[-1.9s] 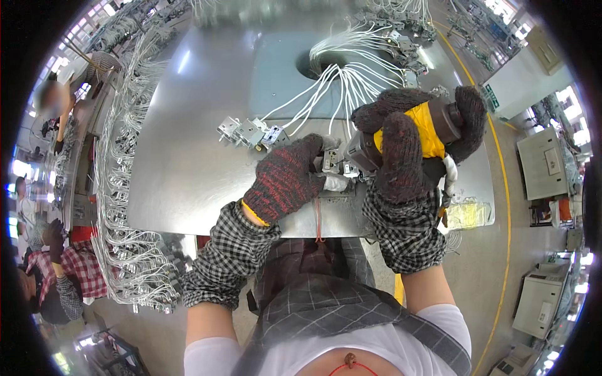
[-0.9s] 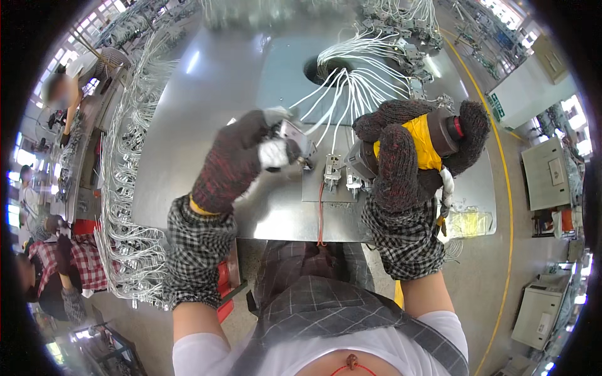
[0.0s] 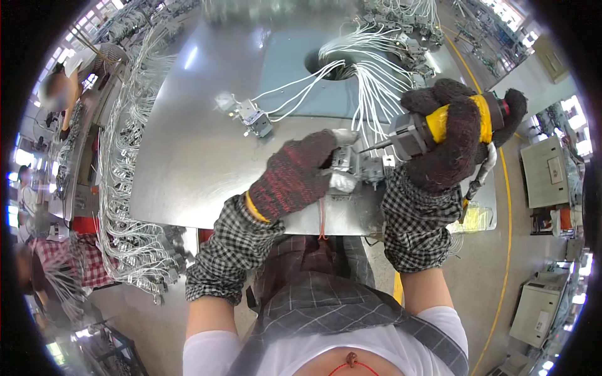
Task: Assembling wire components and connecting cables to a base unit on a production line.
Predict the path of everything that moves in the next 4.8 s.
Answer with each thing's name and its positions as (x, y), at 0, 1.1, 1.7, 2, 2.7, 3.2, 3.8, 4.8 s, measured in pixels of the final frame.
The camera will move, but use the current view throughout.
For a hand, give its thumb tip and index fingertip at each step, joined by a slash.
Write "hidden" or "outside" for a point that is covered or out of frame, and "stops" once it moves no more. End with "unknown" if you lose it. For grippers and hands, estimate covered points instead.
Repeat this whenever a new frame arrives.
yellow-taped electric screwdriver: (446, 124) (412, 131) (442, 132) (430, 129) (421, 131) (414, 128) (442, 125) (429, 136)
metal thermostat with white wire: (345, 162) (352, 179) (352, 179) (352, 179) (352, 179) (352, 179) hidden hidden
metal thermostat with white wire: (261, 126) (262, 132) (338, 150) (331, 156) (339, 160) (337, 164) (337, 164) hidden
metal thermostat with white wire: (247, 113) (247, 113) (247, 113) (247, 113) (247, 113) (275, 138) (326, 158) (336, 163)
metal thermostat with white wire: (225, 102) (225, 102) (225, 102) (225, 102) (225, 102) (225, 102) (225, 102) (240, 108)
left hand: (357, 187)/(351, 136) (267, 137)/(268, 111) (341, 177)/(336, 137) (336, 184)/(329, 148) (348, 185)/(337, 147) (282, 147)/(274, 121) (334, 164)/(329, 124) (254, 115)/(238, 85)
right hand: (470, 105)/(505, 92) (381, 119)/(460, 84) (463, 119)/(505, 100) (420, 113)/(481, 88) (401, 116)/(464, 85) (387, 114)/(454, 79) (471, 109)/(493, 85) (410, 117)/(471, 89)

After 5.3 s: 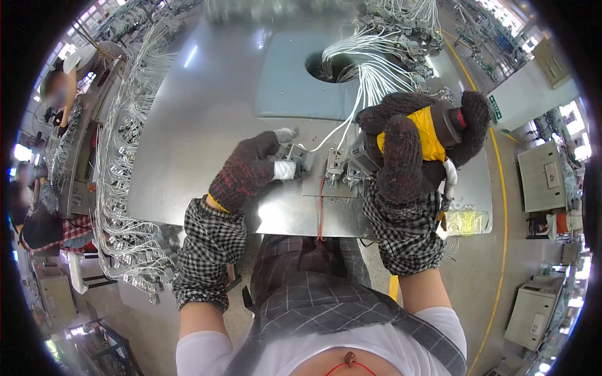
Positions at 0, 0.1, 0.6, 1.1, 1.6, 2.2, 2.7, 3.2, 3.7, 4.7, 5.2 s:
yellow-taped electric screwdriver: (417, 135) (416, 136) (449, 131) (418, 133) (409, 132) (497, 157) (498, 178) (485, 161) (477, 125) (439, 132) (440, 147)
bundle of white-wired thermostats: (384, 85) (384, 85) (384, 85) (384, 85) (384, 85) (408, 128) (424, 140) (273, 118) (147, 313) hidden hidden
metal thermostat with white wire: (299, 158) (307, 150) (344, 154) (338, 160) (329, 160) hidden hidden hidden hidden hidden hidden
left hand: (295, 164)/(296, 137) (305, 160)/(305, 134) (338, 177)/(336, 138) (343, 188)/(335, 146) (338, 189)/(330, 134) (371, 77)/(375, 87) (402, 83)/(422, 62) (188, 35)/outside (86, 299)/(82, 289) (110, 111)/(102, 101) outside
right hand: (393, 120)/(467, 91) (394, 119)/(468, 90) (456, 113)/(501, 97) (410, 120)/(468, 89) (387, 122)/(469, 94) (522, 160)/(524, 143) (518, 181)/(521, 170) (502, 163)/(498, 155) (490, 111)/(483, 107) (456, 113)/(444, 93) (434, 125)/(422, 113)

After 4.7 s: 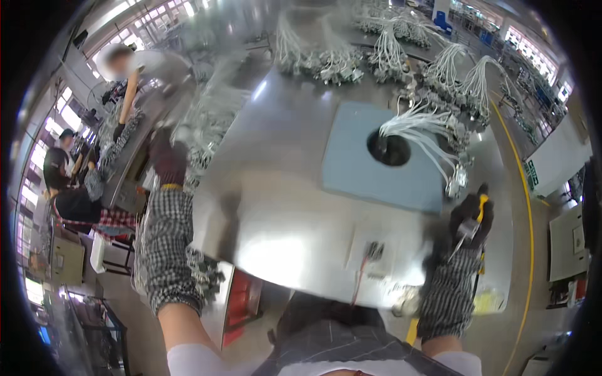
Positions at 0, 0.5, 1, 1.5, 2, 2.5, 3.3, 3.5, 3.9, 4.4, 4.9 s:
yellow-taped electric screwdriver: (475, 218) (474, 233) (474, 228) (468, 219) (464, 227) (461, 231) (458, 237) (458, 238) (452, 231) (455, 224) (447, 212)
bundle of white-wired thermostats: (293, 49) (298, 44) (295, 46) (285, 69) (303, 94) (303, 119) (331, 105) stops
bundle of white-wired thermostats: (337, 56) (337, 56) (337, 56) (337, 56) (337, 56) (337, 56) (334, 66) (337, 65) (270, 27) (205, 214) (214, 202)
left hand: (178, 137)/(171, 125) (279, 34)/(273, 19) (289, 21)/(283, 13) (263, 63)/(260, 60) (291, 61)/(295, 72) (349, 114)/(341, 124) (328, 25)/(315, 17) (328, 23)/(318, 18) outside (228, 131)/(230, 120) (251, 124)/(248, 113)
right hand: (493, 202)/(485, 182) (472, 211)/(464, 198) (469, 211)/(460, 199) (478, 209)/(468, 192) (474, 215)/(463, 203) (470, 218)/(460, 216) (464, 223)/(462, 207) (465, 226)/(463, 210) (464, 218)/(461, 207) (463, 205)/(459, 194) (449, 196)/(446, 183)

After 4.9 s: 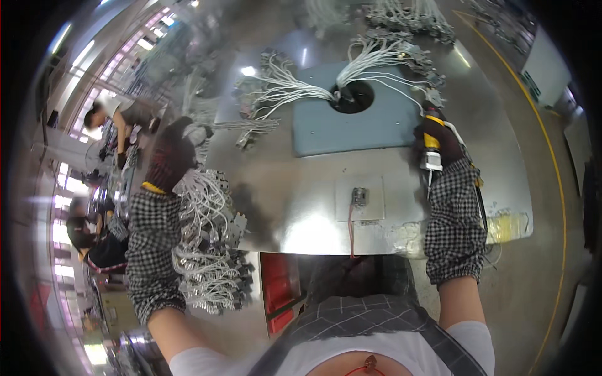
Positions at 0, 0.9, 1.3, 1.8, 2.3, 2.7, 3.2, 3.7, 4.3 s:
yellow-taped electric screwdriver: (432, 141) (426, 141) (425, 139) (424, 135) (425, 135) (375, 93) (373, 83) (426, 154) (402, 173)
bundle of white-wired thermostats: (202, 202) (319, 172) (318, 137) (282, 141) stops
metal thermostat with white wire: hidden hidden hidden (335, 175) (329, 174) (333, 205) (337, 205) (356, 188) (357, 196)
left hand: (205, 131)/(202, 122) (381, 111)/(361, 106) (375, 102)/(357, 75) (306, 179)/(297, 155) (331, 177)/(330, 153) (338, 211)/(342, 187) (340, 214)/(348, 188) (366, 206)/(363, 175) (336, 187)/(312, 151)
right hand: (427, 124)/(423, 111) (419, 130)/(418, 110) (416, 127)/(416, 106) (412, 126)/(412, 103) (413, 126)/(413, 101) (371, 72)/(362, 69) (360, 64)/(358, 69) (438, 134)/(478, 89) (382, 167)/(446, 113)

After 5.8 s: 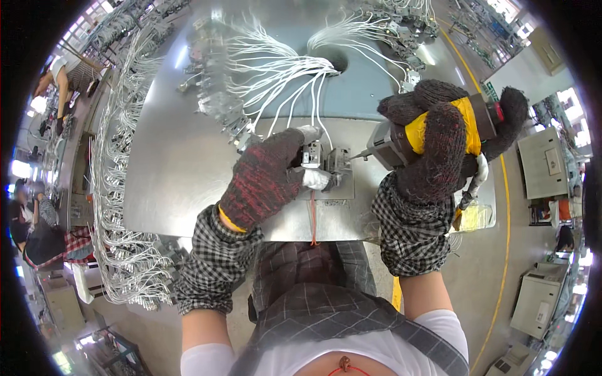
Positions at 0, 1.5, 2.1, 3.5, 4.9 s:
yellow-taped electric screwdriver: (433, 132) (423, 131) (442, 130) (418, 132) (410, 134)
metal thermostat with white wire: (312, 155) (332, 170) (332, 170) hidden hidden
metal thermostat with white wire: hidden (293, 146) (323, 156) (333, 167) hidden
metal thermostat with white wire: hidden hidden hidden (288, 164) (329, 164)
left hand: (334, 179)/(325, 138) (313, 165)/(304, 130) (331, 169)/(329, 133) (295, 188)/(303, 132) (338, 190)/(315, 135)
right hand: (449, 109)/(506, 88) (423, 115)/(488, 86) (467, 107)/(515, 99) (398, 112)/(474, 78) (388, 120)/(466, 82)

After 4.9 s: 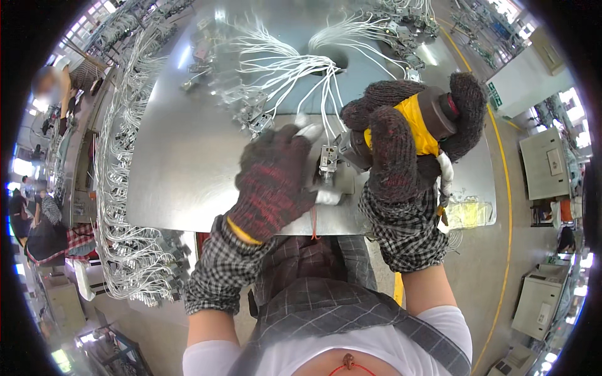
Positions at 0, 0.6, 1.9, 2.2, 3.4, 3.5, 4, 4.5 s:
yellow-taped electric screwdriver: (403, 127) (447, 119) (409, 131) (410, 130) (455, 124) (433, 120) (427, 129) (415, 131)
metal thermostat with white wire: hidden (351, 157) (330, 157) (331, 159) (331, 159) hidden hidden hidden
metal thermostat with white wire: hidden hidden (267, 125) (269, 124) (345, 158) (315, 158) (330, 159) (332, 160)
left hand: (337, 185)/(314, 131) (353, 182)/(347, 140) (344, 184)/(327, 147) (269, 108)/(260, 64) (349, 178)/(350, 140) (326, 180)/(318, 143) (337, 182)/(323, 143) (306, 182)/(310, 141)
right hand: (381, 113)/(457, 75) (448, 102)/(473, 68) (391, 122)/(467, 86) (384, 114)/(459, 81) (486, 110)/(491, 84) (453, 98)/(492, 77) (427, 106)/(490, 88) (404, 123)/(450, 80)

